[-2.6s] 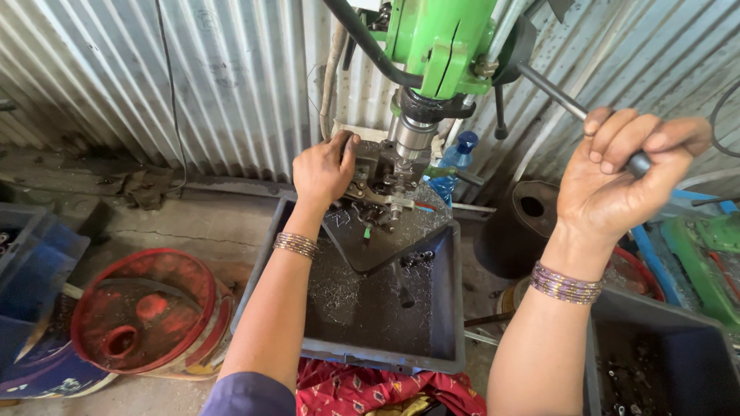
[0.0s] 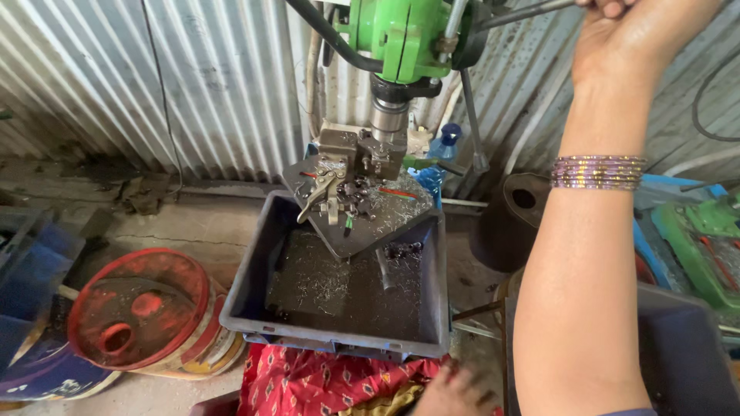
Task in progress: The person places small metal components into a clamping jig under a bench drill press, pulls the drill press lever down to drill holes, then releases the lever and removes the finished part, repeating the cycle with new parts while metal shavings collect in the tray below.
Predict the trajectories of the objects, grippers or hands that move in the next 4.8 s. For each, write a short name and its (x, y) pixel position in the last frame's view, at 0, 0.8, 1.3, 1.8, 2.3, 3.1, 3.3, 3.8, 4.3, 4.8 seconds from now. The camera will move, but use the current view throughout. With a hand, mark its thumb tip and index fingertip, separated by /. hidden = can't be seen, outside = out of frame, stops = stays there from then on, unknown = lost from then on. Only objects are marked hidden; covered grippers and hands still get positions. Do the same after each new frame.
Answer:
drill press feed lever with black grip: (555, 6) (557, 11) (555, 11) (560, 12) (566, 12) (560, 50) (559, 53) (555, 65) (550, 69) (546, 73)
metal toggle clamp: (323, 196) (323, 196) (323, 196) (323, 196) (313, 202) (347, 182) stops
small metal component: hidden hidden (392, 202) (368, 181) hidden hidden hidden hidden hidden hidden
left hand: (475, 395)/(492, 375) (407, 226)/(395, 210) (404, 196)/(401, 184) (374, 181)/(368, 173) (364, 186)/(358, 171) (342, 138)/(328, 126) (339, 139)/(329, 127) (335, 139)/(327, 128) stops
right hand: outside/(644, 5) outside outside outside outside/(648, 3) (665, 32)/(649, 42) (658, 38)/(647, 47) (650, 55)/(639, 66) (651, 59)/(625, 80) (650, 63)/(623, 86)

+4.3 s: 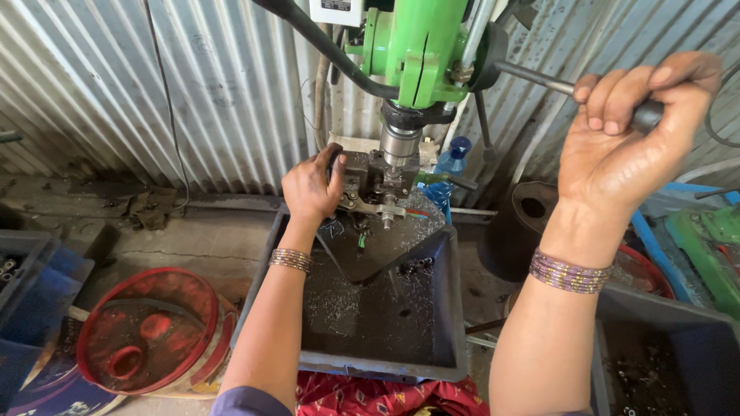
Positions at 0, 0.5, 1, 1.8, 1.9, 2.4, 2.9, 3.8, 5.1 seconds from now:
drill press feed lever with black grip: (569, 88) (564, 91) hidden hidden hidden hidden (562, 103) (557, 108) (589, 34)
metal toggle clamp: (353, 202) (352, 202) (354, 203) (355, 201) (355, 202) (355, 202) (355, 202) (354, 201) (332, 213)
left hand: (343, 155)/(335, 145) (342, 154)/(335, 145) (342, 154)/(334, 145) (342, 153)/(337, 145) (343, 154)/(337, 146) (343, 154)/(336, 145) (343, 153)/(337, 145) (343, 154)/(336, 144) (308, 195)/(308, 210)

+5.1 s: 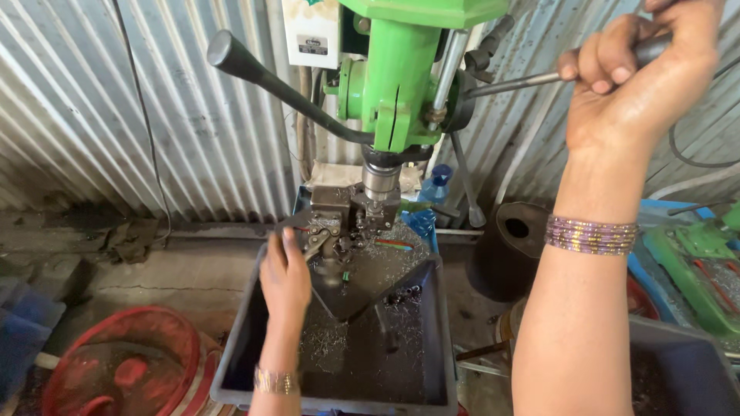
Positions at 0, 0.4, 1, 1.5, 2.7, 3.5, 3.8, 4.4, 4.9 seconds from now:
drill press feed lever with black grip: (553, 76) (549, 70) (540, 61) (537, 61) (547, 62) (548, 62) (550, 61) (554, 92) (542, 121)
metal toggle clamp: (316, 246) (316, 251) (316, 251) (316, 251) (316, 251) (316, 251) (325, 244) (341, 232) (341, 235)
small metal component: hidden hidden hidden hidden (375, 256) (374, 224) hidden hidden hidden
left hand: (290, 230)/(291, 243) (340, 223)/(358, 213) (501, 299)/(502, 282) (357, 255)/(316, 226) (404, 272)/(399, 256) (370, 218)/(388, 215) (324, 215)/(318, 203) (338, 186)/(325, 177) (329, 186)/(324, 180)
right hand: (676, 11)/(649, 34) outside/(637, 31) outside/(617, 51) outside/(610, 56) outside/(630, 39) outside/(635, 32) (689, 1)/(634, 43) (671, 69)/(638, 88) (640, 115)/(624, 129)

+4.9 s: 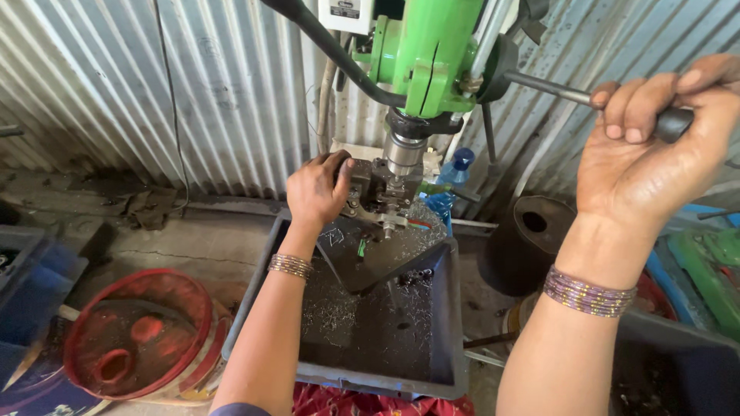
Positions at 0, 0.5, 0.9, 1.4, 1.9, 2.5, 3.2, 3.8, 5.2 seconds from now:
drill press feed lever with black grip: (584, 98) (576, 104) (573, 107) (573, 110) (573, 113) (573, 116) (575, 118) (573, 120) (562, 129)
left hand: (350, 161)/(344, 155) (347, 160)/(345, 154) (346, 161)/(343, 155) (346, 158)/(343, 155) (345, 158)/(343, 153) (345, 158)/(343, 152) (346, 157)/(344, 154) (346, 157)/(344, 153) (354, 158)/(329, 161)
right hand: (695, 94)/(675, 110) (686, 105)/(665, 122) (673, 110)/(660, 120) (678, 113)/(656, 127) (668, 117)/(654, 133) (669, 121)/(654, 139) (667, 130)/(658, 143) (670, 138)/(654, 151) (647, 147)/(633, 155)

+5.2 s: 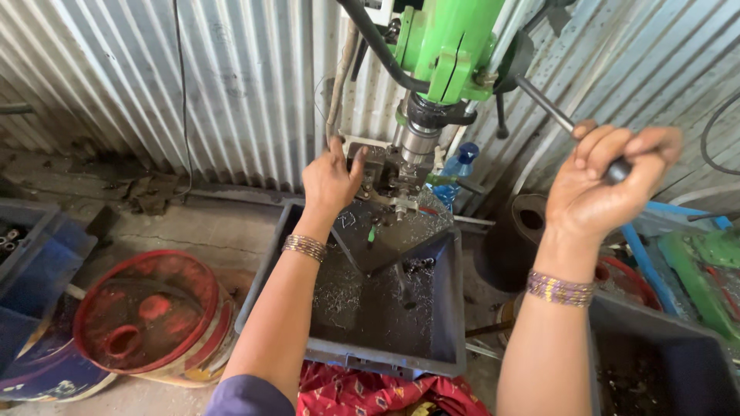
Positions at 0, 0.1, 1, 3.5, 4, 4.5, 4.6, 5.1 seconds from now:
drill press feed lever with black grip: (567, 124) (585, 102) (602, 42) hidden hidden (616, 48) (617, 61) (602, 88)
metal toggle clamp: (369, 194) (369, 197) (344, 207) (344, 207) (355, 200) (367, 194) stops
left hand: (365, 147)/(340, 150) (355, 156)/(330, 167) (414, 213)/(421, 208) (400, 191)/(397, 187) (359, 174)/(349, 159) (370, 148)/(354, 140) (370, 145)/(355, 140) (364, 144)/(356, 141)
right hand: (645, 142)/(632, 149) (686, 102)/(665, 111) outside/(701, 9) unknown

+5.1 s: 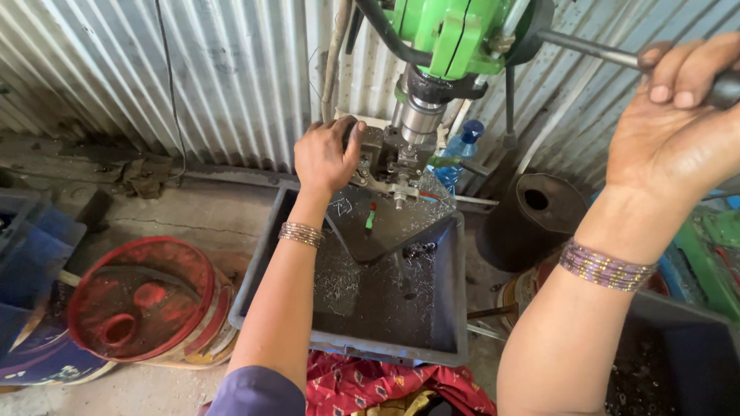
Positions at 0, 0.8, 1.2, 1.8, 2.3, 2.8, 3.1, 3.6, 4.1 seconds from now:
drill press feed lever with black grip: (627, 59) (619, 71) (619, 76) (619, 79) (617, 83) (614, 88) (610, 89) (612, 92) (605, 95)
right hand: (706, 73)/(672, 100) (698, 93)/(664, 116) (698, 99)/(665, 122) (692, 106)/(661, 127) (696, 111)/(663, 131) (695, 115)/(664, 134) (697, 116)/(666, 135) (697, 119)/(667, 135) (698, 124)/(667, 140)

